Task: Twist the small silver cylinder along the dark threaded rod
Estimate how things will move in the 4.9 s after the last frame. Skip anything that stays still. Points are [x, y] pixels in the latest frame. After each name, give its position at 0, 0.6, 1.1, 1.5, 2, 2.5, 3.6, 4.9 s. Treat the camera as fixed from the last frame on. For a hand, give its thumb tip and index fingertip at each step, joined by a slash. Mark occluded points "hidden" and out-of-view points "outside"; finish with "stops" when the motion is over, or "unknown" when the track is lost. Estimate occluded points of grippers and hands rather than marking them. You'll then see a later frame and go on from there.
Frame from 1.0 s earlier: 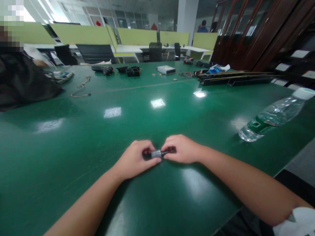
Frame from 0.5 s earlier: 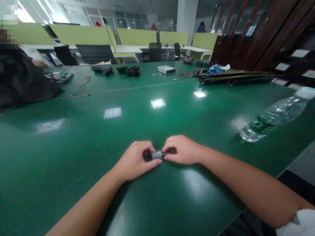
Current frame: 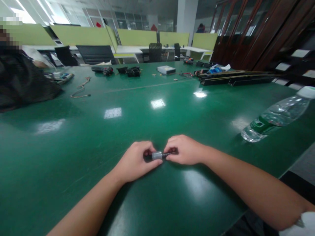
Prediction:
right hand: [168, 158]/[167, 156] [173, 157]/[172, 156] [178, 154]/[175, 153] [167, 158]/[163, 155] [168, 157]/[165, 156] [169, 158]/[166, 155] [180, 151]/[178, 150] [166, 159]/[164, 156]

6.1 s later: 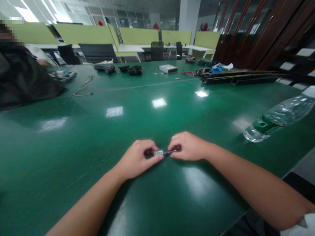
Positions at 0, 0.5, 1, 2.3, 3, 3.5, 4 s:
right hand: [172, 156]/[169, 154] [179, 152]/[176, 151] [180, 152]/[177, 150] [170, 155]/[165, 154] [168, 156]/[164, 154] [169, 155]/[166, 154] [171, 155]/[168, 154]

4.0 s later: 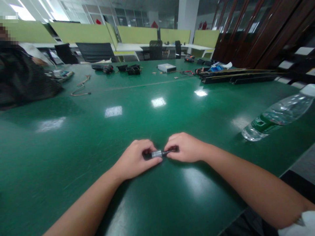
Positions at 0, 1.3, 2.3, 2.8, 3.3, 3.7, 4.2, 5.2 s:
right hand: [169, 155]/[166, 154] [173, 154]/[170, 152] [168, 156]/[164, 153] [167, 156]/[164, 155] [168, 156]/[165, 154] [169, 156]/[166, 155] [172, 155]/[169, 154] [177, 152]/[175, 150]

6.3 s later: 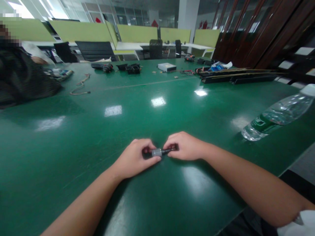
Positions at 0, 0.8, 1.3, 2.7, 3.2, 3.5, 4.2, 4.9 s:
right hand: [169, 155]/[165, 153] [167, 155]/[164, 153] [167, 155]/[164, 154] [172, 153]/[169, 152] [175, 151]/[171, 152] [176, 151]/[172, 150] [176, 151]/[172, 150] [165, 157]/[163, 153]

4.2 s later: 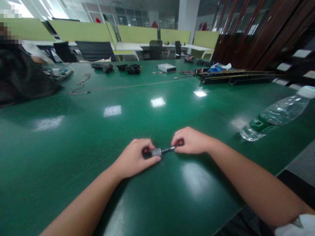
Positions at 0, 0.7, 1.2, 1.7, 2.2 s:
right hand: [177, 151]/[172, 149] [166, 156]/[164, 152] [168, 155]/[165, 153] stops

